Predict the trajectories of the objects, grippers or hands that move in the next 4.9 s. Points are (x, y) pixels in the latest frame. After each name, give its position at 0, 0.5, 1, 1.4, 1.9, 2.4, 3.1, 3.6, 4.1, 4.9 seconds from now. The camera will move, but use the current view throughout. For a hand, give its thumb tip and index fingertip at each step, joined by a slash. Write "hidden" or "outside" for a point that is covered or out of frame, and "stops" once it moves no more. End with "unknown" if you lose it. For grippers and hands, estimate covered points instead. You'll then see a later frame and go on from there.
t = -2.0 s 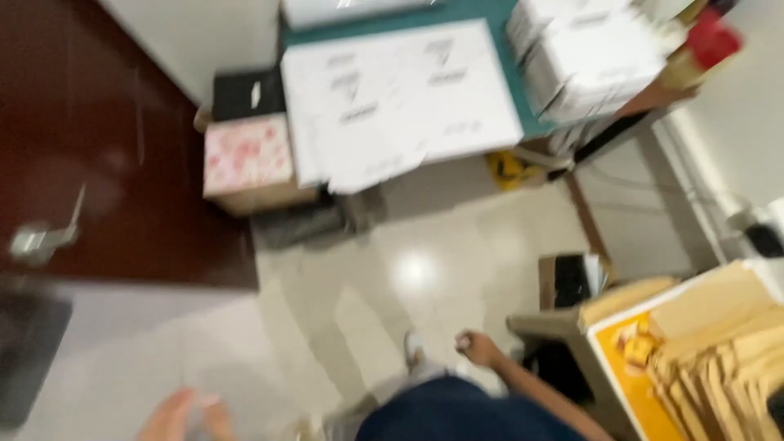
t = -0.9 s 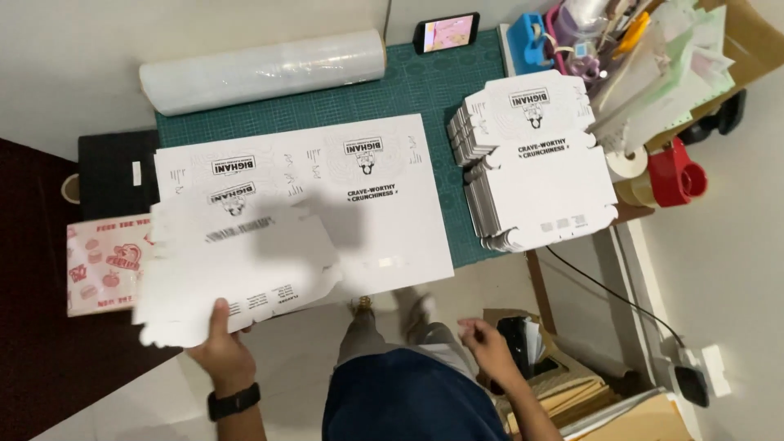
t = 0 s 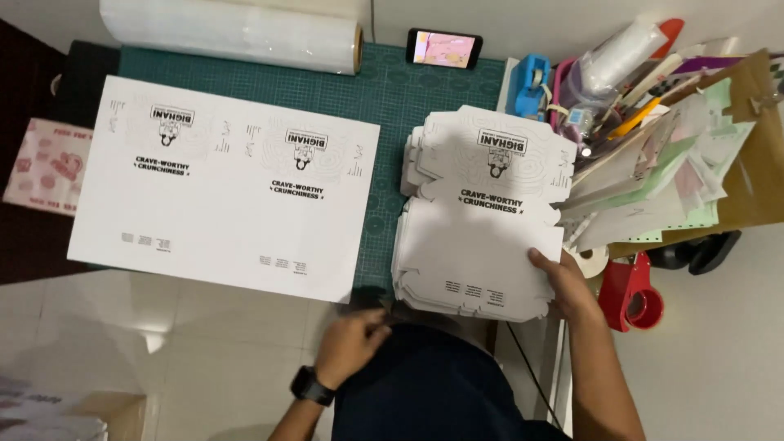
left hand: (395, 336)/(392, 318) (418, 283)/(394, 257) (424, 276)/(396, 257) (409, 232)/(387, 224) (429, 164)/(408, 157) (415, 193)/(394, 181) (422, 303)/(388, 269) (408, 227)/(398, 201) (404, 212)/(406, 197) (403, 269)/(390, 249)
right hand: (525, 250)/(537, 243) (518, 249)/(526, 252) (517, 264)/(541, 268) (531, 231)/(553, 230) (528, 173)/(552, 154) (530, 207)/(557, 183) (519, 285)/(541, 271) (547, 243)/(557, 225) (546, 232)/(550, 220) (537, 275)/(546, 266)

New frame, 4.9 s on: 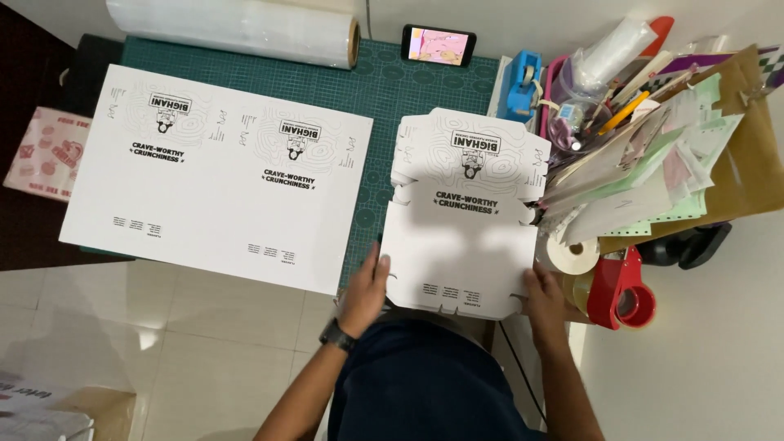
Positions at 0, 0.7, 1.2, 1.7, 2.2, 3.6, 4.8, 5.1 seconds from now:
left hand: (386, 252)/(377, 236) (300, 266)/(295, 249) (92, 241)/(82, 233) (94, 233)/(87, 224) (67, 226)/(71, 228) (64, 227)/(65, 244) (73, 219)/(73, 226) (68, 211)/(66, 223)
right hand: (526, 268)/(536, 261) (533, 280)/(554, 273) (329, 266)/(340, 254) (326, 260)/(359, 260) (321, 262)/(355, 260) (322, 258)/(355, 257) (313, 278)/(349, 276) (329, 306)/(354, 303)

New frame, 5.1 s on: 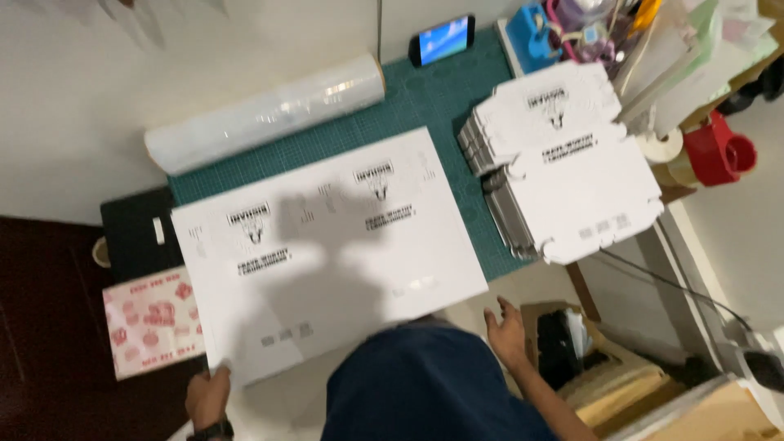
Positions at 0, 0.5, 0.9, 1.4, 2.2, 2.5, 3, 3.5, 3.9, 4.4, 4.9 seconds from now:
bunch of large white printed sheets: (331, 249) (331, 250) (332, 251) (332, 249) (332, 251) (336, 251) (337, 248) (335, 250) (332, 250) (350, 262) (320, 260)
left hand: (224, 362)/(221, 375) (220, 365)/(212, 372) (223, 363)/(216, 366) (225, 355)/(218, 362) (229, 351)/(227, 361) (231, 352)/(221, 362) (235, 345)/(221, 352) (234, 349)/(215, 356) (213, 323)/(202, 333) unknown
right hand: (486, 307)/(499, 293) (477, 283)/(488, 265) (465, 281)/(477, 263) (467, 280)/(478, 264) (468, 273)/(476, 258) (459, 269)/(469, 250) (460, 270)/(473, 249) (456, 269)/(471, 250) (459, 262)/(478, 243) (450, 194)/(462, 189) (436, 159)/(446, 167)

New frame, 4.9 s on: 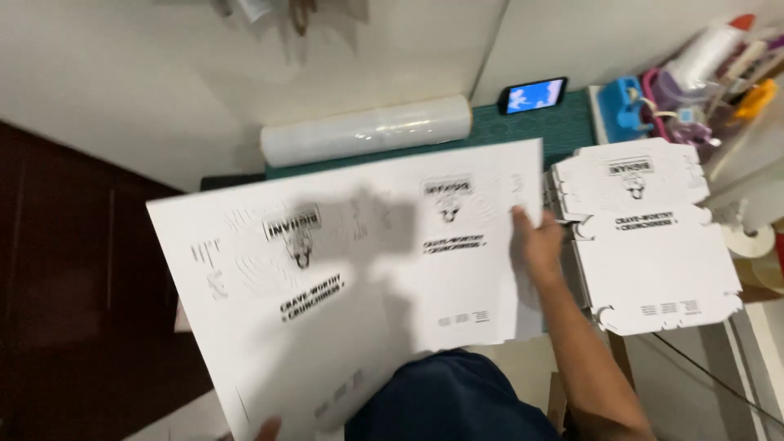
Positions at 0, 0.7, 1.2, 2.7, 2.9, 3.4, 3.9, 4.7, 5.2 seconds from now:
bunch of large white printed sheets: (386, 276) (419, 307) (365, 264) (361, 281) (363, 280) (360, 278) (366, 280) stops
left hand: (262, 397)/(252, 421) (286, 343)/(278, 335) (253, 335)/(234, 333) (405, 365)/(406, 371) (407, 364)/(409, 371) (443, 377)/(432, 385) (471, 364)/(485, 296) (481, 367)/(484, 292) (487, 366)/(488, 292)
right hand: (511, 208)/(518, 217) (537, 266)/(537, 247) (490, 261)/(499, 267) (420, 358)/(398, 301) (422, 355)/(399, 300) (503, 367)/(505, 371) (493, 363)/(481, 358) (502, 362)/(488, 355) (502, 358)/(486, 355)

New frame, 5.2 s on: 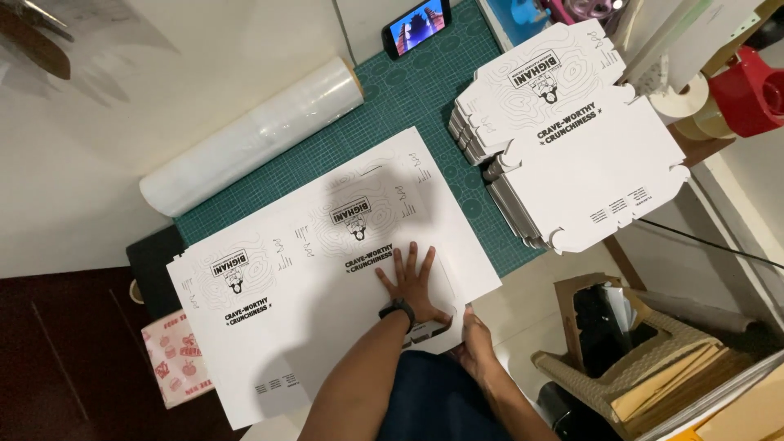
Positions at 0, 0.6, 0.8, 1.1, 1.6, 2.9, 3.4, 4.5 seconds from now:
left hand: (452, 324)/(431, 249) (445, 313)/(430, 246) (441, 302)/(427, 246) (443, 309)/(424, 244) (399, 251)/(379, 224) (390, 199)/(342, 194) (388, 198)/(340, 194) (393, 219)/(346, 195)
right hand: (470, 306)/(457, 308) (445, 293)/(465, 307) (437, 292)/(451, 303) (444, 292)/(454, 304) (406, 211)/(424, 204) (386, 180)/(399, 179) (373, 168)/(390, 166) (418, 236)/(429, 218)

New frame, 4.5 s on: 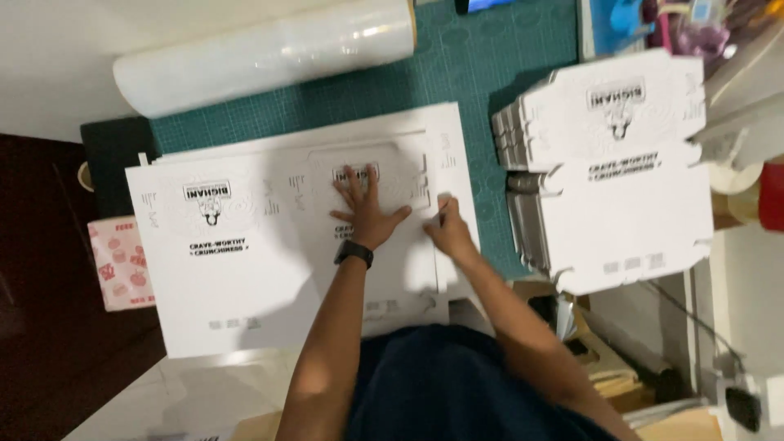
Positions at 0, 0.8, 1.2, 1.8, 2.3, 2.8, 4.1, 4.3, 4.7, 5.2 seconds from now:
left hand: (409, 206)/(366, 163) (432, 232)/(378, 176) (428, 227)/(376, 177) (425, 222)/(374, 175) (423, 228)/(375, 178) (427, 252)/(392, 183) (382, 212)/(380, 180) (375, 227)/(361, 186) (308, 159)/(310, 134) (311, 172)/(292, 148)
right hand: (425, 226)/(441, 210) (432, 226)/(441, 227) (427, 224)/(436, 220) (424, 230)/(433, 222) (423, 239)/(431, 234) (427, 232)/(431, 237) (377, 241)/(400, 205) (396, 239)/(406, 225) (332, 291)/(332, 264) (419, 256)/(420, 247)

